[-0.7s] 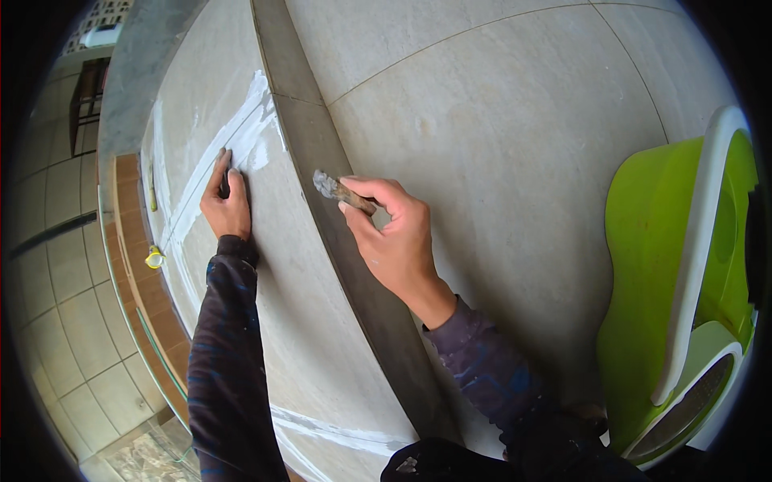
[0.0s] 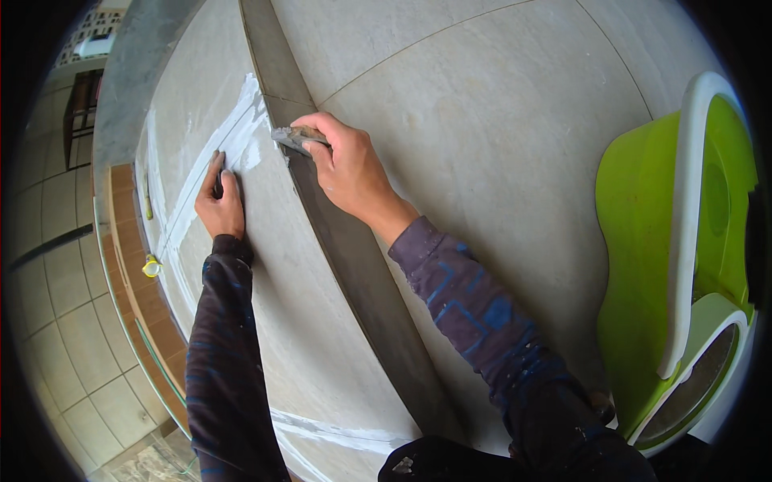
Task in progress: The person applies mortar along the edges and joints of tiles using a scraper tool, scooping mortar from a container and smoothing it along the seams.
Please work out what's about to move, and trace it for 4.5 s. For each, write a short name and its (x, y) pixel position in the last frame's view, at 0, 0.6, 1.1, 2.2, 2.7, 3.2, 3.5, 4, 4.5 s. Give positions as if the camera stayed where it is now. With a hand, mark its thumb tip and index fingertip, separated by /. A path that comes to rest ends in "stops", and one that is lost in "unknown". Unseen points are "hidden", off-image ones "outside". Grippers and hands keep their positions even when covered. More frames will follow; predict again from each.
small mortar scraper with wooden handle: (297, 137) (287, 152) (284, 131) (286, 144) (316, 145) (327, 129) (305, 96) (311, 88) (303, 86)
right hand: (313, 154)/(304, 137) (301, 156)/(293, 142) (300, 138)/(291, 124) (298, 145)/(288, 132) (325, 145)/(315, 132) (326, 126)/(323, 114) (307, 100)/(316, 94) (311, 93)/(319, 85) (307, 95)/(313, 89)

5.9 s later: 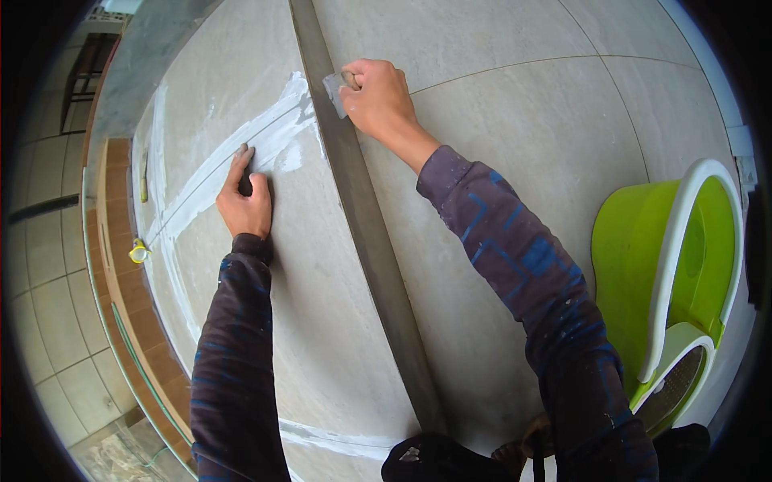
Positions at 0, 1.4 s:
small mortar scraper with wooden handle: (341, 87) (359, 237)
right hand: (342, 93)/(343, 81) (376, 246)/(363, 224)

